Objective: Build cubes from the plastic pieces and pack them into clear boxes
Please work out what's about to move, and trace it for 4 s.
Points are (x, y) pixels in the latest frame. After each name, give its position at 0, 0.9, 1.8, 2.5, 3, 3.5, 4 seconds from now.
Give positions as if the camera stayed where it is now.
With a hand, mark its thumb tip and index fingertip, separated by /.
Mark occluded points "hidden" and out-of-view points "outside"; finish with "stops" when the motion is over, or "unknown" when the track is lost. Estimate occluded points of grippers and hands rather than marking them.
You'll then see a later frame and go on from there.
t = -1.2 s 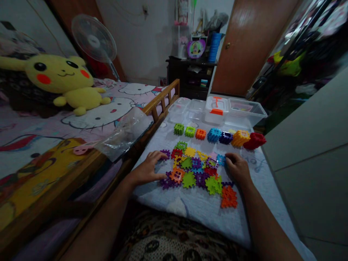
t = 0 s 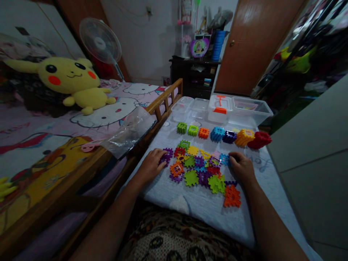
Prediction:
purple square piece: (168, 153) (167, 153) (169, 149) (173, 127) stops
left hand: (166, 163)/(168, 155) (166, 159)/(167, 150) (166, 154)/(169, 147) (169, 133)/(173, 126) (168, 132)/(173, 128) (175, 139)/(179, 129) (175, 181)/(185, 163)

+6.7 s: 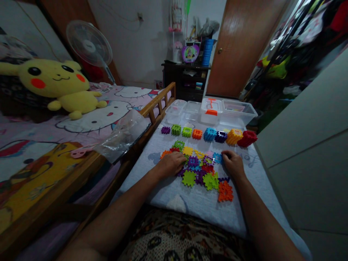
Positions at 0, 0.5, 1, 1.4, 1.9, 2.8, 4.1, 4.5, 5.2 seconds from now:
green gear piece: (185, 159) (175, 146) (172, 148) stops
purple gear piece: (174, 171) (174, 171) (174, 171) (178, 171) (172, 168) hidden (171, 168) (172, 169) (164, 129)
left hand: (182, 165)/(186, 164) (171, 147)/(172, 142) (170, 151)/(173, 145) (178, 175)/(182, 169) (172, 167)/(175, 160) (179, 162)/(184, 162) (171, 176)/(175, 164) (170, 175)/(173, 167) (163, 136)/(163, 129)

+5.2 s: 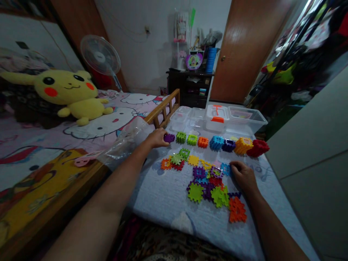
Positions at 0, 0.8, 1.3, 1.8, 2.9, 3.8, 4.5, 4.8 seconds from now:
left hand: (168, 144)/(167, 137) (167, 140)/(171, 137) (167, 141)/(171, 137) (175, 153)/(178, 145) (182, 157)/(184, 156) (183, 162)/(181, 156) (184, 163)/(184, 158) (182, 164)/(184, 154)

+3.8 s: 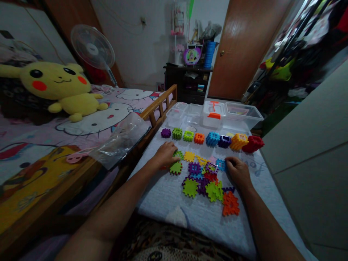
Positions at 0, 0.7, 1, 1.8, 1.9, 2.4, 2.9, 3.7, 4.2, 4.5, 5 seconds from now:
green window piece: (179, 154) (179, 154) (178, 154) (167, 148) (168, 148) (168, 148) (169, 149) (179, 130) stops
left hand: (178, 158)/(177, 152) (179, 159)/(179, 154) (178, 160)/(180, 150) (167, 153)/(171, 146) (168, 153)/(171, 146) (167, 154)/(171, 145) (167, 154)/(169, 148) (175, 134)/(180, 127) (174, 134)/(180, 127) (176, 135)/(182, 125) (174, 180)/(179, 167)

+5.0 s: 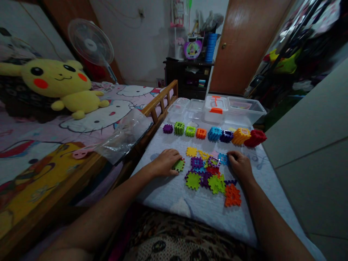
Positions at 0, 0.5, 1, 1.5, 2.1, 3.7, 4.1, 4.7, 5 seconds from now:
green gear piece: (179, 165) (182, 151) stops
lime gear piece: (193, 181) (193, 181) (193, 180) (198, 169) hidden hidden hidden hidden hidden
lime gear piece: (216, 184) (216, 184) (216, 184) (216, 184) (216, 184) (194, 161) stops
left hand: (177, 174)/(182, 161) (183, 159)/(183, 148) (194, 185)/(198, 169) (195, 170)/(200, 169) (201, 167)/(208, 160) (191, 163)/(195, 157) unknown

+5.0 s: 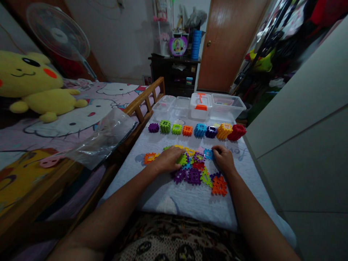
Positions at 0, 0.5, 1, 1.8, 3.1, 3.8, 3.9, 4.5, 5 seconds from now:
lime gear piece: (182, 159) (184, 159) (178, 129) stops
yellow gear piece: (179, 148) (179, 148) (179, 148) (179, 148) (180, 150) (189, 144) (191, 147) (191, 150) (190, 150)
left hand: (179, 164)/(185, 154) (182, 165)/(189, 154) (176, 136)/(182, 123) (175, 130)/(185, 121) (176, 155)/(180, 150) (186, 150)/(191, 139) (188, 151)/(194, 140) (160, 144)/(160, 142) (163, 141)/(165, 140)
right hand: (215, 151)/(211, 150) (214, 150)/(211, 150) (214, 150)/(211, 150) (215, 150)/(211, 150) (215, 151)/(211, 150) (215, 150)/(211, 150) (215, 151)/(211, 151) (209, 151)/(207, 149) (190, 155)/(190, 147)

